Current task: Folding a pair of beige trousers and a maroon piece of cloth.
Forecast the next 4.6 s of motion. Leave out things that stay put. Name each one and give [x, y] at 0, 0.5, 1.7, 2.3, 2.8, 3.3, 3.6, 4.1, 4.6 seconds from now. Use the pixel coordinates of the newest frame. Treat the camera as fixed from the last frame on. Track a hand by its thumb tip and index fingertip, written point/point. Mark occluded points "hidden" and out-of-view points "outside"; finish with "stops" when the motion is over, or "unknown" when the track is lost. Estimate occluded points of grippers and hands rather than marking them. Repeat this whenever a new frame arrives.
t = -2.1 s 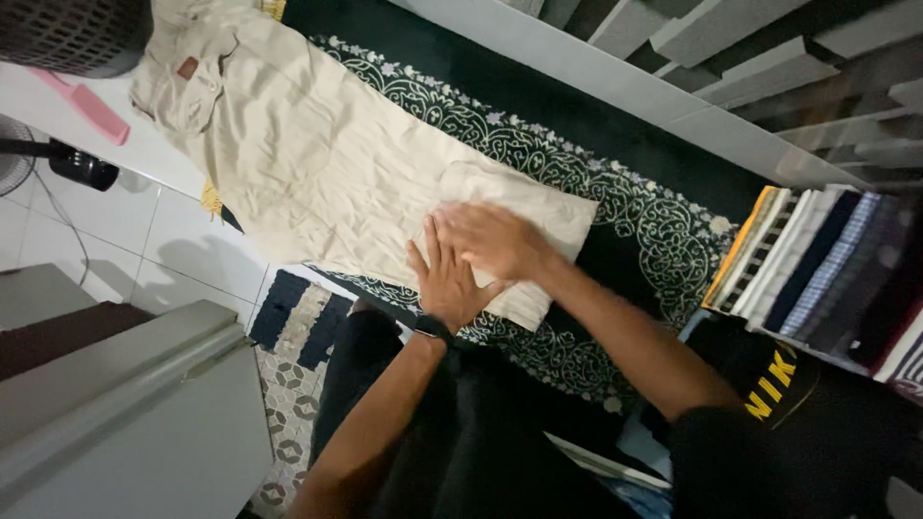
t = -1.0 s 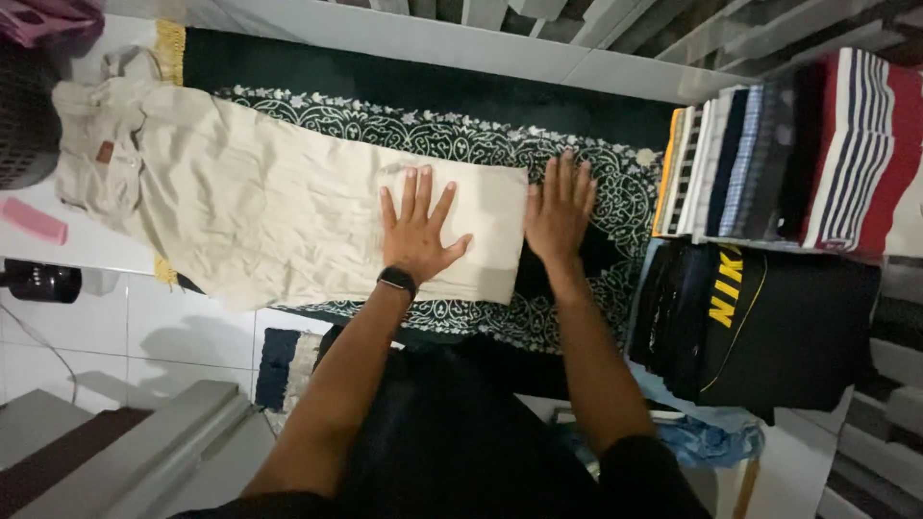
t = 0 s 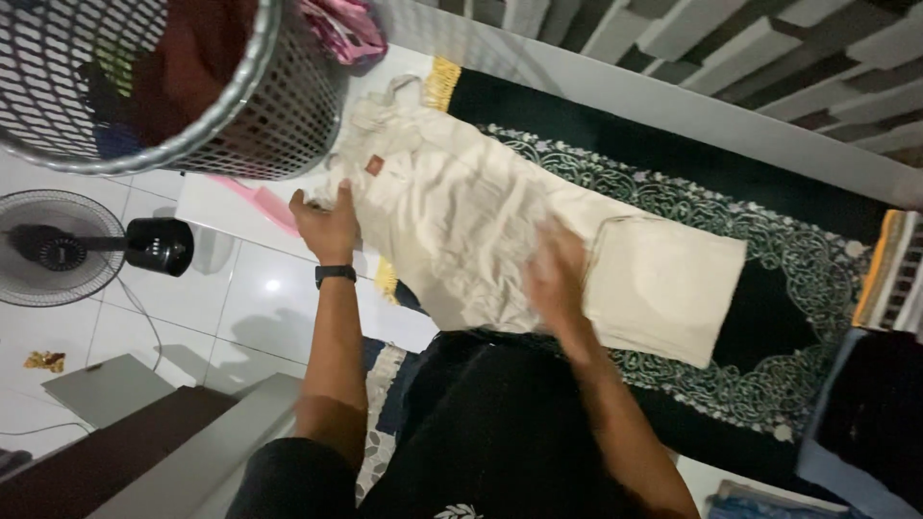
beige trousers: [512, 238] [498, 232] [550, 268] [549, 262] [584, 255] stops
left hand: [339, 181]/[294, 187] [324, 183]/[334, 156] [429, 311]/[418, 281] [431, 315]/[422, 303] [492, 246]/[488, 204] [488, 241]/[500, 227] [495, 225]/[499, 216] stops
right hand: [531, 257]/[539, 223] [412, 173]/[445, 139] [562, 200]/[595, 168] [497, 143]/[505, 115] [516, 232]/[531, 200] [504, 246]/[519, 230] [510, 234]/[521, 232] [521, 232]/[520, 230] [514, 242]/[516, 230]

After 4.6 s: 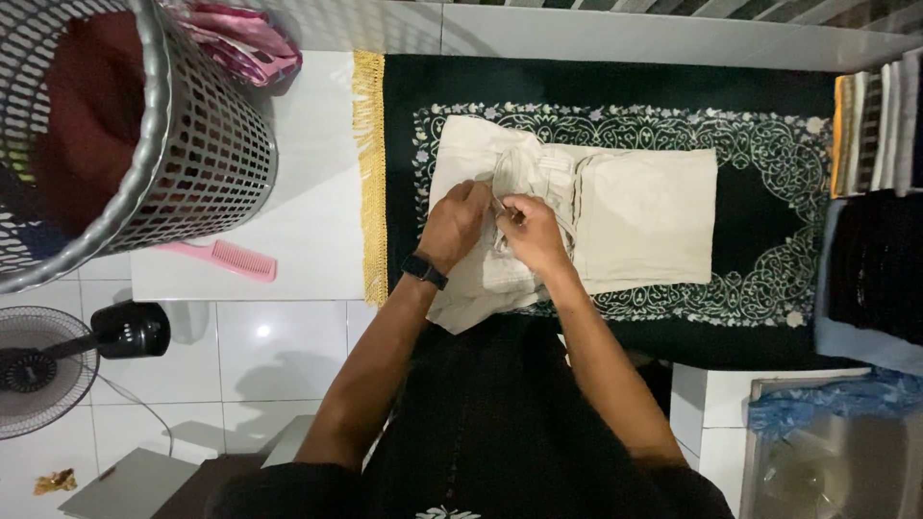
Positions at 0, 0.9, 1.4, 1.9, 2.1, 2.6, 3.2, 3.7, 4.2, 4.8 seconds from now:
beige trousers: [567, 216] [565, 217] [560, 215] [571, 211] [576, 210] [594, 221] [567, 215] [558, 207] [572, 200] [567, 202]
left hand: [482, 206]/[482, 199] [481, 204]/[469, 201] [471, 204]/[467, 202] [475, 199]/[460, 190] [478, 194]/[471, 190] [475, 226]/[449, 189] [626, 260]/[608, 228] [608, 228]/[568, 210] [636, 241]/[629, 210] [609, 232]/[594, 226]
right hand: [500, 217]/[499, 205] [497, 206]/[495, 200] [492, 196]/[492, 196] [498, 195]/[490, 197] [510, 186]/[512, 185] [537, 235]/[553, 197] [684, 272]/[706, 228] [690, 194]/[701, 153] [670, 173]/[674, 166] [665, 170]/[664, 156]

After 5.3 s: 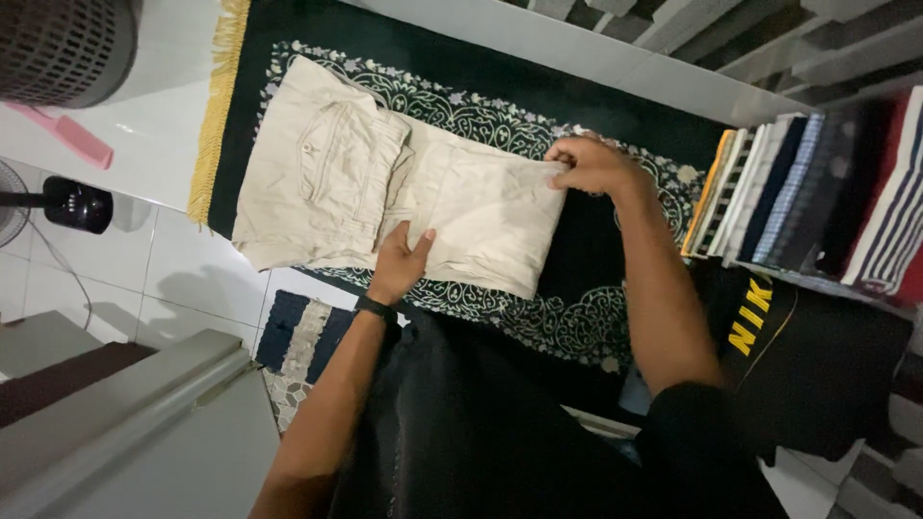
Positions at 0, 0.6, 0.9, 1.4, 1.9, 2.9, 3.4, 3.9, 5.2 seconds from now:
beige trousers: [401, 187] [409, 198] [406, 202] [394, 197] [394, 197] [395, 190] [374, 185] [378, 182] [378, 178]
left hand: [433, 233]/[428, 233] [437, 230]/[426, 225] [435, 237]/[415, 232] [436, 215]/[442, 187] [477, 240]/[464, 168] [272, 188]/[245, 149] [279, 54]/[296, 33] [310, 73]/[316, 82] [289, 177]/[264, 112]
right hand: [552, 193]/[552, 172] [526, 280]/[518, 262] [526, 298]/[527, 274] [489, 232]/[518, 194] [498, 213]/[524, 176] [365, 193]/[388, 196] [376, 194]/[393, 163] [304, 231]/[318, 212] [325, 166]/[339, 127]

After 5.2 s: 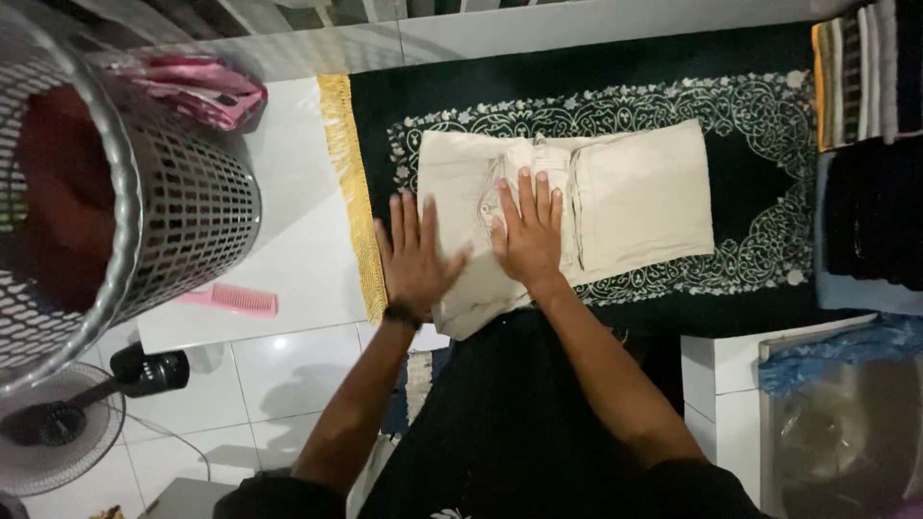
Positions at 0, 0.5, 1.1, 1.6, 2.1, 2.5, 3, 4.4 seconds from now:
beige trousers: [560, 213] [570, 216] [596, 229] [667, 190] [680, 211] stops
left hand: [470, 246]/[424, 196] [459, 270]/[416, 242] [527, 265]/[519, 229] [733, 234]/[698, 176] [665, 225]/[641, 179] [673, 230]/[645, 177] [670, 208]/[654, 164] [652, 215]/[630, 181]
right hand: [496, 223]/[504, 183] [503, 224]/[512, 185] [527, 221]/[546, 179] [638, 195]/[619, 165] [721, 152]/[675, 155] [701, 164]/[683, 162] [664, 179]/[686, 137] [733, 163]/[756, 131]

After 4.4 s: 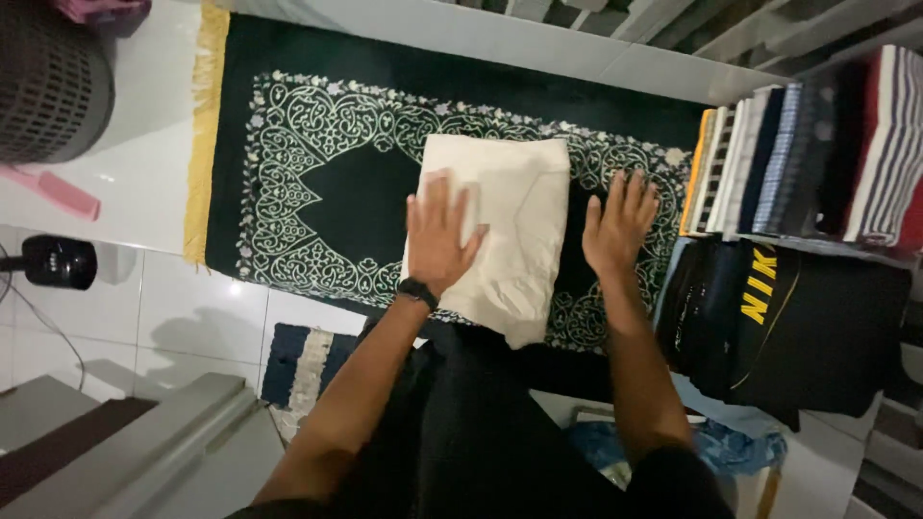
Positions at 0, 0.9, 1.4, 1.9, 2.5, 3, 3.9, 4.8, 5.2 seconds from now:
beige trousers: [493, 231] [449, 198] [385, 225] [404, 237] [410, 245] [406, 236] stops
left hand: [482, 227]/[462, 186] [457, 286]/[465, 246] [363, 314]/[384, 291] [423, 227]/[433, 175] [371, 202]/[355, 149] [387, 204]/[373, 150] [340, 271]/[329, 230] [308, 286]/[314, 291] [324, 163]/[315, 169]
right hand: [593, 198]/[620, 172] [495, 203]/[469, 178] [485, 115]/[409, 125] [392, 210]/[406, 169] [490, 234]/[519, 215] [450, 219]/[470, 188] [499, 285]/[516, 258] [469, 328]/[469, 328] [500, 258]/[507, 250]

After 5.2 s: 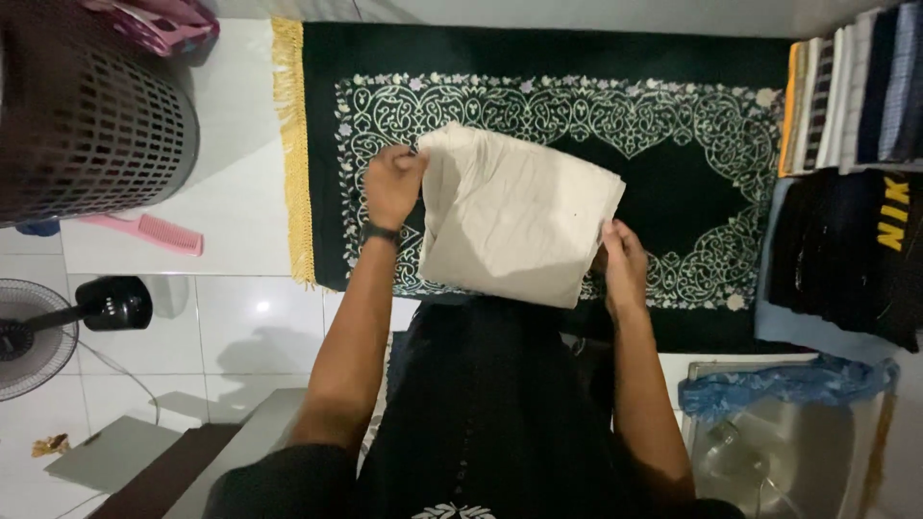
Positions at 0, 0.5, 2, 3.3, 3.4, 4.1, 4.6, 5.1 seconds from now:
beige trousers: [515, 216] [512, 212] [495, 178] [509, 169] stops
left hand: [420, 153]/[409, 161] [446, 144]/[438, 140] [421, 126]/[408, 119] [419, 158]/[390, 128] [413, 155]/[393, 133] [406, 182]/[400, 186] [400, 207]/[389, 200] [450, 181]/[453, 146]
right hand: [609, 225]/[605, 218] [582, 199]/[589, 183] [500, 176]/[501, 140] [461, 168]/[480, 126] [431, 190]/[464, 131] [460, 172]/[467, 133] [455, 172]/[463, 136] [459, 167]/[461, 138]

